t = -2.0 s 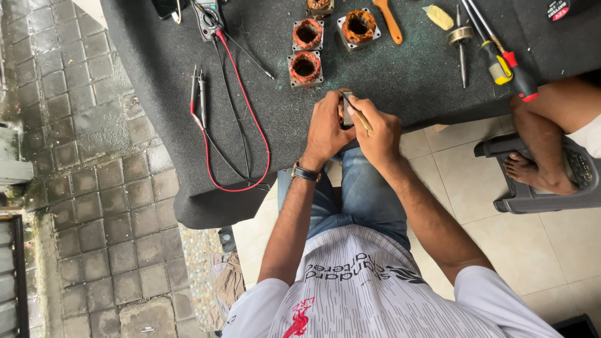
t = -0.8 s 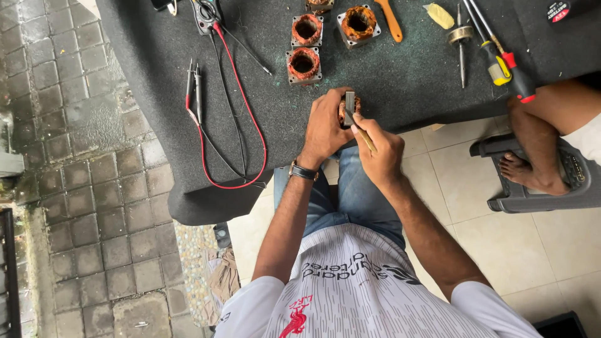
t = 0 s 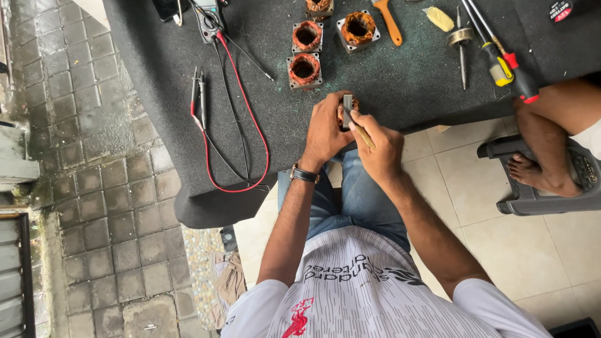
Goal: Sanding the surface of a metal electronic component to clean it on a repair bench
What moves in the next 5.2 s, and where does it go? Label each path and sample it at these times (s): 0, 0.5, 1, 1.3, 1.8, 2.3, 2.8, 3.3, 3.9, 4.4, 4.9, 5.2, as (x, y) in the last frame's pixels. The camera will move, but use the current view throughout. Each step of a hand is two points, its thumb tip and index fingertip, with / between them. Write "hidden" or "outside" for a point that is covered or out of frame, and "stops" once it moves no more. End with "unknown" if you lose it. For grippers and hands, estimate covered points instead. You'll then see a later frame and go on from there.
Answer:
yellow-handled scraper knife: (362, 134) (362, 131) (368, 141) (371, 129) (362, 130) (367, 136) (366, 138) (368, 138) (366, 131) (362, 123) (357, 118) (360, 131)
left hand: (361, 128)/(349, 93) (362, 127)/(351, 92) (361, 130)/(356, 95) (363, 131)/(353, 96) (360, 126)/(362, 98) (360, 126)/(361, 97) (367, 124)/(364, 97) (362, 126)/(362, 95) (360, 126)/(361, 97) (362, 123)/(353, 91) stops
right hand: (353, 123)/(352, 121) (355, 123)/(355, 119) (360, 132)/(360, 131) (363, 121)/(363, 120) (354, 129)/(359, 115) (359, 132)/(362, 120) (358, 135)/(363, 122) (361, 135)/(364, 123) (360, 126)/(361, 115) (354, 117)/(353, 113) (350, 109)/(349, 107) (351, 122)/(350, 119)

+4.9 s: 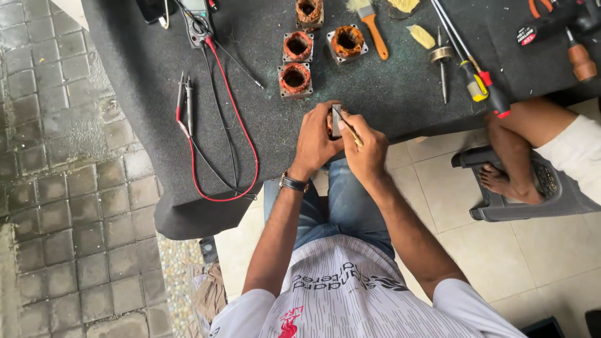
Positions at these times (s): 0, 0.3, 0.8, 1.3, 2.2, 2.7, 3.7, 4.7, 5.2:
yellow-handled scraper knife: (350, 130) (352, 142) (353, 135) (351, 123) (352, 134) (349, 136) (351, 144) (353, 155) (385, 98)
right hand: (343, 121)/(342, 119) (344, 133)/(343, 131) (343, 125)/(343, 124) (344, 116)/(344, 114) (342, 123)/(342, 122) (339, 127)/(340, 126) (340, 133)/(340, 132) (344, 146)/(343, 146) (374, 93)/(372, 94)

